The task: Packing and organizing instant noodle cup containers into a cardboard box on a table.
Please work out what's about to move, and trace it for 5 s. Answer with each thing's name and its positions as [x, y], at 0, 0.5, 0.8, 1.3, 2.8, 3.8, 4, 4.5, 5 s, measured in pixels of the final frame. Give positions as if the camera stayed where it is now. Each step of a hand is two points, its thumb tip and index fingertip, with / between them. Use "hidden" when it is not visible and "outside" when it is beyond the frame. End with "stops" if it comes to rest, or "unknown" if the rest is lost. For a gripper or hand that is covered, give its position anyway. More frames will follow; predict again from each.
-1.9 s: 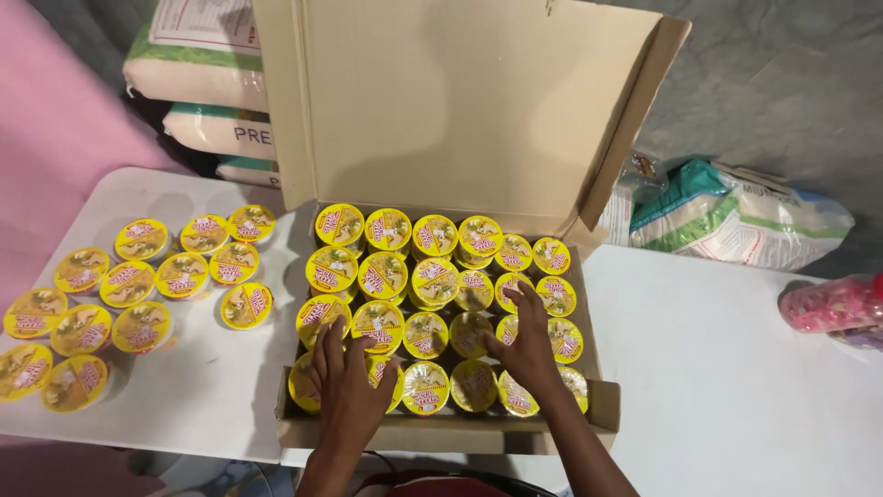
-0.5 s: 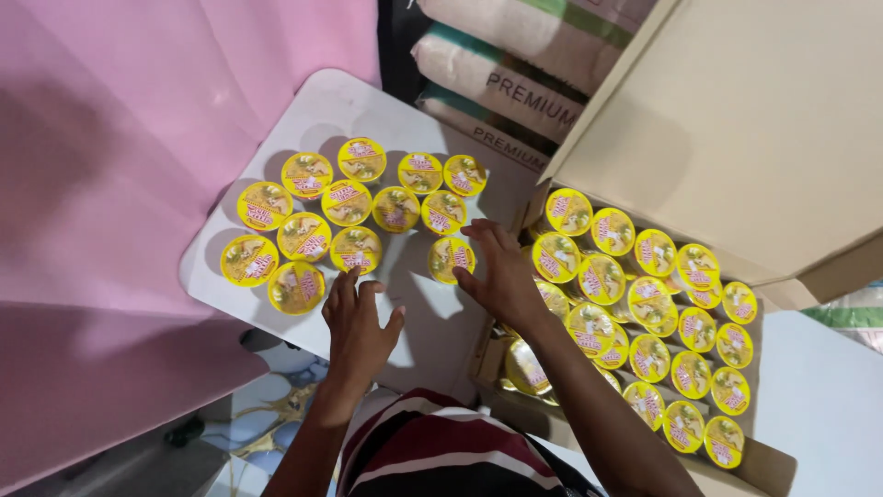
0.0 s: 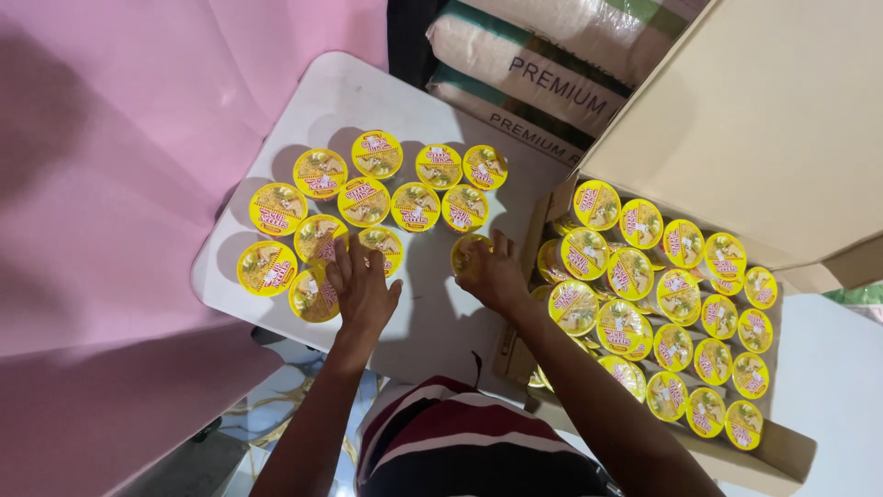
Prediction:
yellow-lidded noodle cup: [470, 255] [472, 258] [489, 282] [516, 313] [741, 410] [719, 307] [707, 301] [701, 295] [709, 292]
yellow-lidded noodle cup: [378, 253] [395, 259] [410, 289] [421, 292] [504, 330] [665, 341] [665, 342] [658, 338] [662, 334]
left hand: [398, 285]/[377, 257] [406, 283]/[391, 248] [420, 316]/[406, 271] [425, 320]/[415, 275] [506, 356]/[491, 299] [659, 368]/[657, 321] [657, 368]/[658, 320] [653, 369]/[655, 319] [674, 397]/[675, 356]
right hand: [459, 282]/[472, 242] [465, 285]/[471, 251] [479, 318]/[491, 275] [500, 348]/[518, 303] [717, 443]/[752, 407] [704, 335]/[723, 302] [690, 328]/[708, 295] [683, 322]/[703, 287] [738, 365]/[752, 340]

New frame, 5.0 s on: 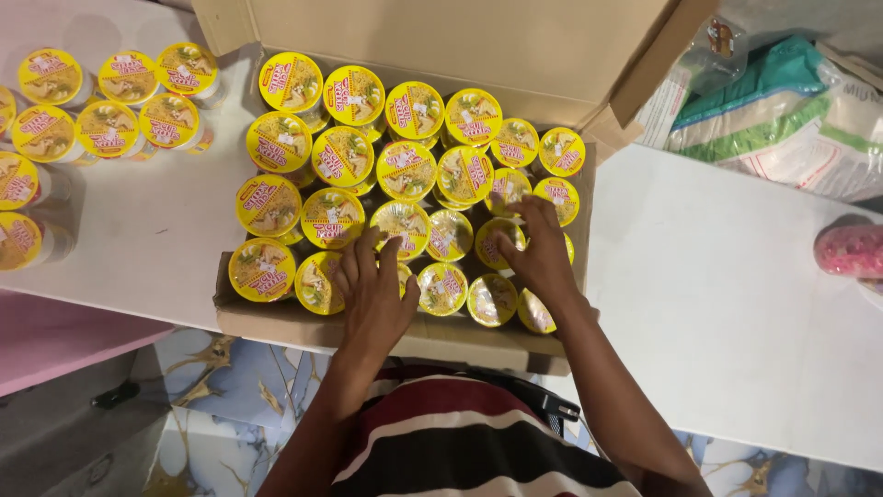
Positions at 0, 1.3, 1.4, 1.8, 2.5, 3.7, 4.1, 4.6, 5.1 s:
yellow-lidded noodle cup: [491, 300] [495, 282] [496, 278] [505, 280] [436, 294] [365, 294] [349, 284] [391, 288] [390, 278]
yellow-lidded noodle cup: [539, 309] [554, 302] [553, 297] [543, 296] [536, 289] [455, 228] [449, 233] [456, 242] [456, 242]
left hand: [413, 282]/[397, 239] [499, 302]/[507, 264] [496, 300]/[505, 263] [509, 301]/[510, 259] [456, 318]/[438, 270] [383, 331]/[367, 272] [372, 318]/[355, 259] [410, 324]/[403, 275] [411, 311]/[398, 267]
right hand: [498, 239]/[510, 208] [551, 315]/[560, 285] [543, 304]/[555, 272] [525, 303]/[548, 273] [523, 302]/[541, 270] [454, 254]/[468, 209] [451, 261]/[472, 213] [510, 273]/[536, 242] [532, 288]/[549, 266]

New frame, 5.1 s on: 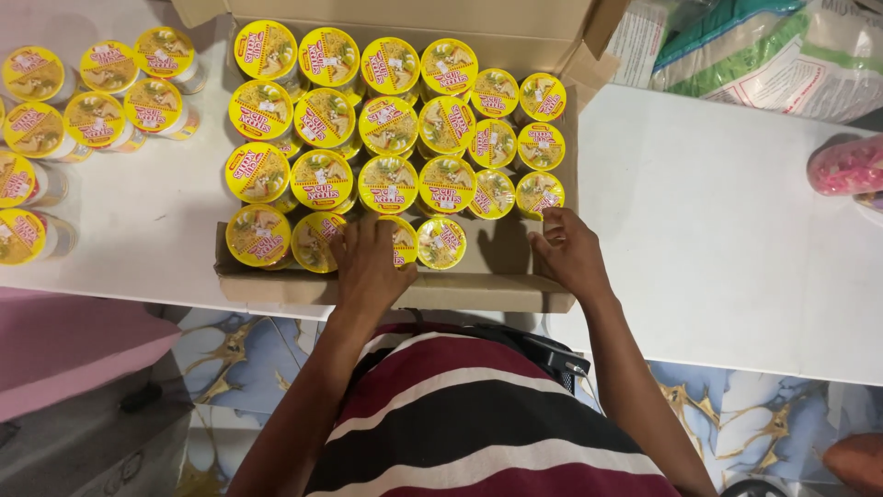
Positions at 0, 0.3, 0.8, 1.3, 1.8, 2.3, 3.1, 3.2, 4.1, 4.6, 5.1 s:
yellow-lidded noodle cup: [539, 195] [539, 195] [534, 201] [526, 188] [459, 256] [434, 240] [427, 244] [428, 242] [432, 242] stops
yellow-lidded noodle cup: [491, 193] [491, 193] [491, 193] [491, 193] [491, 193] [491, 193] [472, 194] [472, 194] [477, 195] [515, 142] [504, 70]
left hand: [411, 272]/[393, 228] [405, 263]/[388, 228] [416, 274]/[386, 238] [435, 282]/[417, 247] [474, 295]/[442, 236] [450, 271]/[426, 246] [448, 271]/[424, 244] [449, 269]/[425, 243] [456, 264]/[431, 233] [459, 269]/[439, 233] [458, 271]/[438, 236]
right hand: [530, 236]/[545, 214] [535, 236]/[546, 215] [541, 223]/[553, 187] [516, 215]/[537, 174] [471, 278]/[469, 232] [505, 212]/[509, 192] [470, 225]/[484, 190] [470, 224]/[483, 193] [473, 226]/[484, 189] [518, 176]/[532, 130] [493, 101]/[513, 61]

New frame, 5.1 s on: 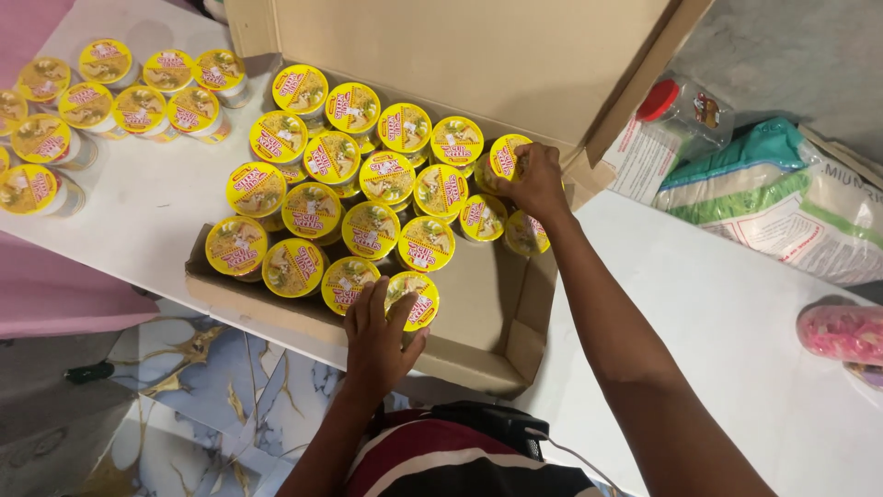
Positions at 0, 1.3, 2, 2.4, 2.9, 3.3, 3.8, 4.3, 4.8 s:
yellow-lidded noodle cup: [527, 232] [527, 229] [559, 179] stops
yellow-lidded noodle cup: [481, 217] [481, 217] [481, 217] [481, 217] [483, 217] [527, 229] [531, 233] [523, 233] [523, 233]
left hand: [423, 331]/[411, 294] [424, 330]/[411, 292] [424, 331]/[410, 294] [423, 331]/[410, 293] [444, 323]/[428, 284] [454, 309]/[447, 263] [460, 314]/[447, 264] [406, 307]/[380, 256] [248, 270]/[218, 220]
right hand: [496, 182]/[521, 152] [510, 259]/[528, 233] [544, 204]/[566, 188] [542, 201]/[566, 183] [468, 239]/[489, 210] [506, 250]/[531, 223] [511, 254]/[539, 227] [471, 294]/[482, 278] [300, 287]/[302, 264]

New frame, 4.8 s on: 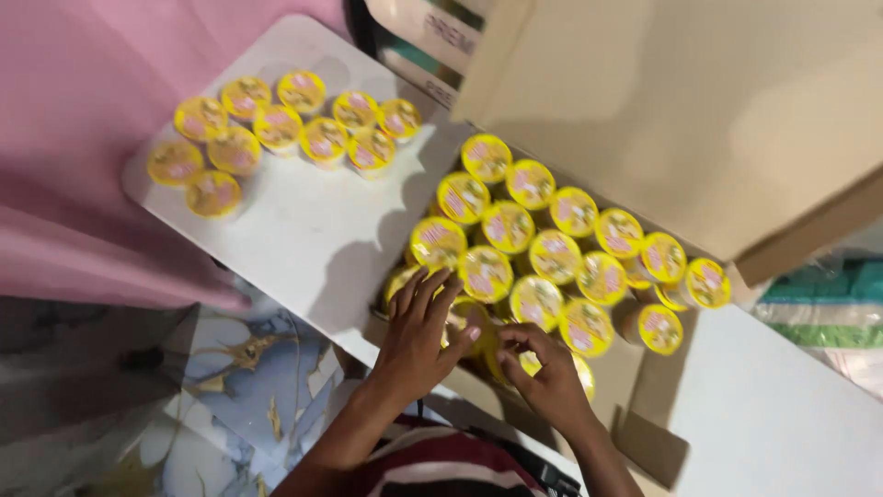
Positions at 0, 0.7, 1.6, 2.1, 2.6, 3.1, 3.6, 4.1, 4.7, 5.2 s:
yellow-lidded noodle cup: [370, 149] [370, 149] [385, 176] [513, 234] [684, 386] [765, 444] [795, 424] [781, 388] [706, 367] [672, 328]
yellow-lidded noodle cup: [212, 193] [257, 219] [264, 221] [402, 224] [562, 328] [599, 359] [600, 349] [593, 338] [579, 334] [575, 333]
left hand: [472, 336]/[457, 284] [275, 225]/[248, 205] [272, 228]/[255, 205] [411, 252]/[404, 224] [585, 377]/[591, 349] [632, 418]/[643, 388] [629, 403]/[640, 374] [620, 388]/[631, 359] [617, 379]/[624, 350] [615, 378]/[626, 347]
right hand: [502, 357]/[504, 335] [382, 198]/[398, 179] [389, 210]/[412, 187] [493, 274]/[526, 244] [614, 393]/[653, 357] [657, 435]/[694, 393] [665, 422]/[697, 383] [651, 403]/[683, 363] [626, 387]/[655, 358] [603, 350]/[625, 317]

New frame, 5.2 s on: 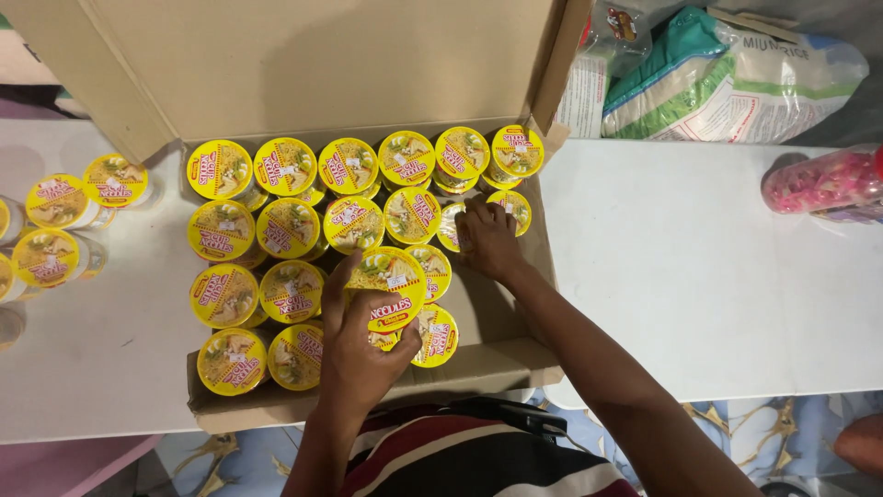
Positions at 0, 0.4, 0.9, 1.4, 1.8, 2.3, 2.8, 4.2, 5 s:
yellow-lidded noodle cup: [385, 289] [386, 288] [388, 292] [389, 294] [388, 296] [397, 292] [476, 240] [451, 203] [451, 203]
left hand: [411, 326]/[390, 297] [413, 326]/[394, 297] [413, 329]/[397, 300] [414, 331]/[398, 306] [415, 333]/[397, 306] [424, 326]/[405, 300] [499, 320]/[483, 283] [406, 370]/[386, 342] [169, 388]/[139, 367]
right hand: [461, 261]/[460, 219] [455, 253]/[459, 211] [492, 240]/[501, 209] [494, 238]/[506, 209] [467, 248]/[478, 218] [456, 302]/[463, 234] [470, 280]/[488, 214] [469, 302]/[485, 266] [190, 409]/[172, 379]

